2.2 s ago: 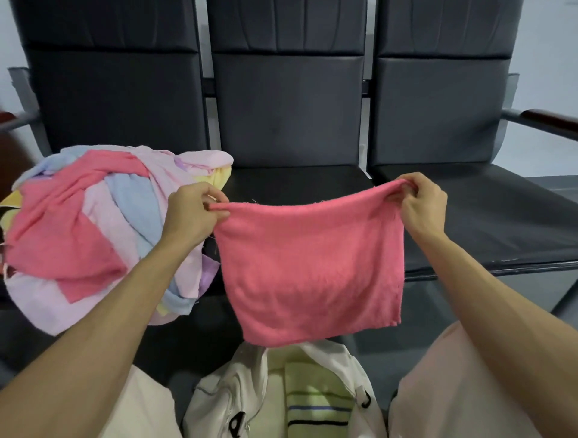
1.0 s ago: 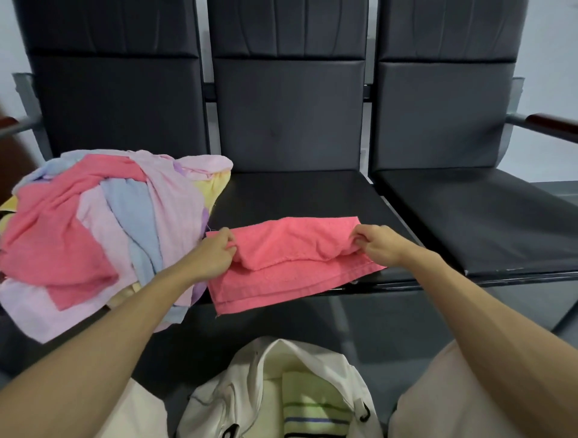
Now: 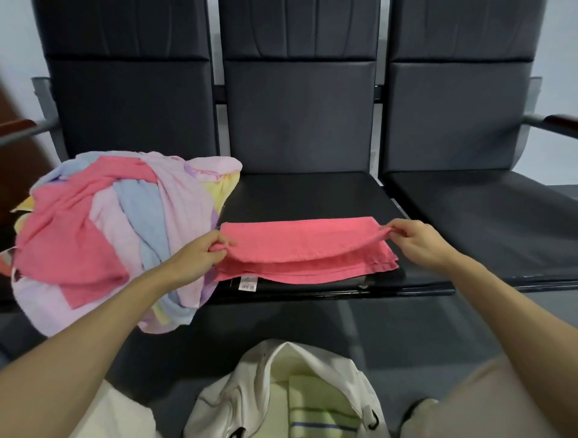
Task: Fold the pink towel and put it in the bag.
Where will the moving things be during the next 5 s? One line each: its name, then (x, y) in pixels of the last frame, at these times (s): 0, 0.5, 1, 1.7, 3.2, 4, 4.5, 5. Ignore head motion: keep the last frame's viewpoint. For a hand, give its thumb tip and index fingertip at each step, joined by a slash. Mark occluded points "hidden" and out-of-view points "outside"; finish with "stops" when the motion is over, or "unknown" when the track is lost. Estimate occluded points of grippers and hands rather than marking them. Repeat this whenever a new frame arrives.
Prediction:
pink towel: (305, 249) (302, 250) (292, 254) (307, 267) (269, 292) outside outside outside
left hand: (225, 249)/(230, 250) (228, 245)/(219, 245) (237, 251)/(225, 249) (296, 215)/(299, 211) (239, 283)/(256, 300) outside/(286, 419) outside outside
right hand: (392, 232)/(383, 237) (383, 246)/(379, 244) (356, 261)/(363, 253) (349, 265)/(347, 262) (281, 235)/(286, 233) (339, 417)/(341, 407) outside/(370, 425) outside

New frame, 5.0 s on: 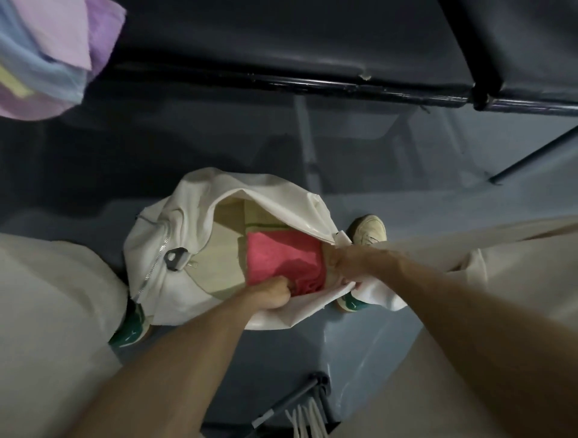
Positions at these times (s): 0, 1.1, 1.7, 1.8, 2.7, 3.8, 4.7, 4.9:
pink towel: outside outside outside outside outside (250, 59) (236, 62) (242, 60)
left hand: (291, 288)/(297, 289) outside outside outside outside outside (127, 61)/(111, 99) outside/(114, 30)
right hand: (333, 270)/(330, 263) outside outside outside outside outside outside outside

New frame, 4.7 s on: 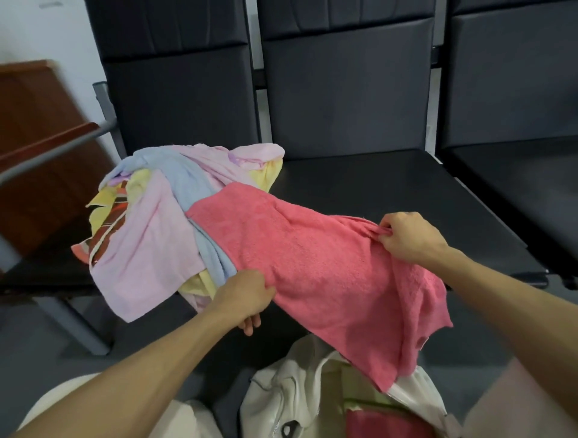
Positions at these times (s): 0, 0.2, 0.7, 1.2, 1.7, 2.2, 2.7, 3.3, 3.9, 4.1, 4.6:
pink towel: (330, 275) (333, 276) (327, 261) (335, 267) (347, 268) (359, 272) (352, 266) (352, 267) (345, 263) (370, 272) (375, 314)
left hand: (269, 285)/(258, 307) (273, 256)/(268, 278) (248, 202)/(266, 210) (242, 244)/(245, 240) (241, 199)/(240, 204) (255, 213)/(253, 199) (244, 181)/(247, 177) (252, 206)/(257, 195) (245, 190)/(257, 208) (303, 208)/(323, 221) (300, 195)/(314, 211)
right hand: (381, 229)/(378, 232) (380, 228)/(376, 231) (408, 196)/(405, 195) (417, 196)/(418, 196) (449, 190)/(439, 180) (452, 189)/(456, 170) (461, 186)/(458, 165) (449, 195)/(456, 175) (442, 170)/(440, 187) (420, 184)/(438, 197) (461, 171)/(463, 181)

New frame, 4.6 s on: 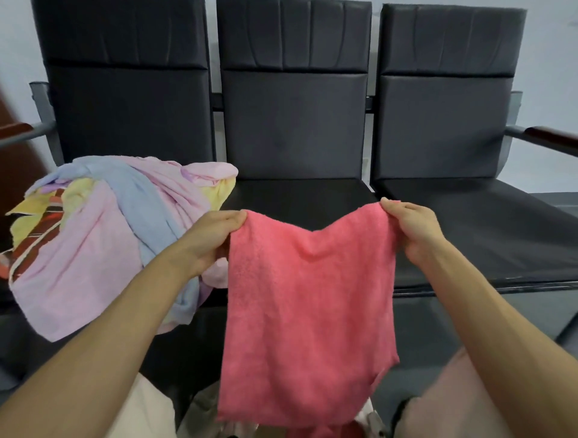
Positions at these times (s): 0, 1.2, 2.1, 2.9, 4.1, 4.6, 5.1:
pink towel: (309, 321) (303, 273) (287, 283) (311, 271) (294, 255) (298, 245) (299, 249)
left hand: (247, 213)/(258, 228) (210, 209)/(212, 207) (191, 201)/(197, 205) (244, 244)/(244, 245) (226, 259)/(229, 261) (230, 250)/(234, 254) (223, 263)/(230, 264)
right hand: (377, 201)/(379, 209) (391, 202)/(392, 201) (378, 224)/(384, 217) (370, 234)/(357, 238) (371, 244)/(355, 249) (370, 255)/(355, 259) (378, 254)/(374, 262)

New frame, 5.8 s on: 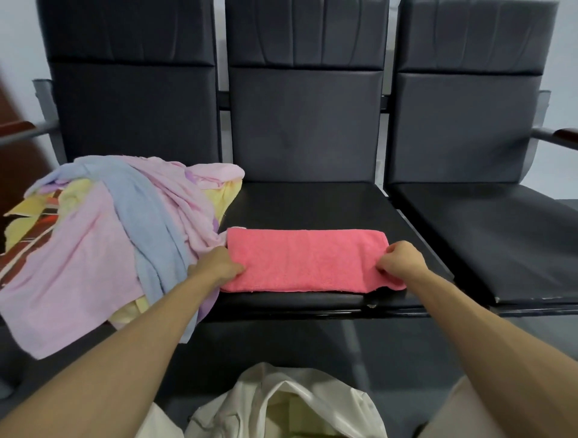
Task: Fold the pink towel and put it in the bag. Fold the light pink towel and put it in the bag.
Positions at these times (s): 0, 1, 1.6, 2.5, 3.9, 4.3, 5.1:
pink towel: (307, 260) (325, 278) (330, 273) (297, 270) outside outside outside
left hand: (243, 263)/(227, 256) (282, 225)/(281, 230) (381, 261)/(387, 257) (274, 274)/(284, 278) outside/(220, 416) (247, 431)/(256, 434) (142, 272)/(156, 263)
right hand: (385, 265)/(384, 265) (377, 264)/(377, 274) (376, 265)/(376, 272) (293, 236)/(294, 231) (277, 434)/(280, 420) (287, 437)/(279, 434) (202, 258)/(196, 255)

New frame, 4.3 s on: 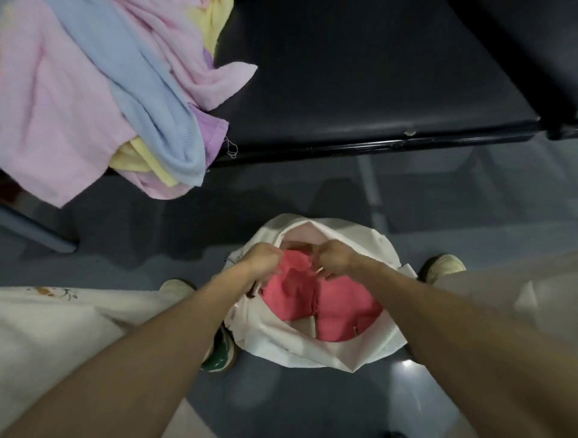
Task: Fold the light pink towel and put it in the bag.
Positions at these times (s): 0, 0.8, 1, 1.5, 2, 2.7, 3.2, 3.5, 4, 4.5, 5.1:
pink towel: (291, 287) (295, 271) stops
light pink towel: (185, 52) (185, 52) (185, 52) (168, 36) (246, 55) (289, 74) (292, 88) (297, 100) (290, 112) (314, 105) (327, 108)
left hand: (277, 261)/(286, 263) (120, 95)/(133, 83) (67, 99)/(80, 85) (92, 71)/(104, 58) (228, 53)/(239, 52) (334, 116)/(347, 98) (290, 94)/(286, 69) (300, 96)/(283, 85) (284, 100)/(279, 100) (281, 68)/(280, 57) (287, 45)/(292, 46)
right hand: (314, 265)/(306, 263) (193, 76)/(185, 75) (145, 83)/(151, 75) (200, 74)/(198, 84) (318, 18)/(306, 41) (359, 82)/(366, 98) (322, 105)/(328, 100) (343, 115)/(341, 117) (320, 106)/(332, 112) (359, 56)/(382, 39) (377, 33)/(383, 15)

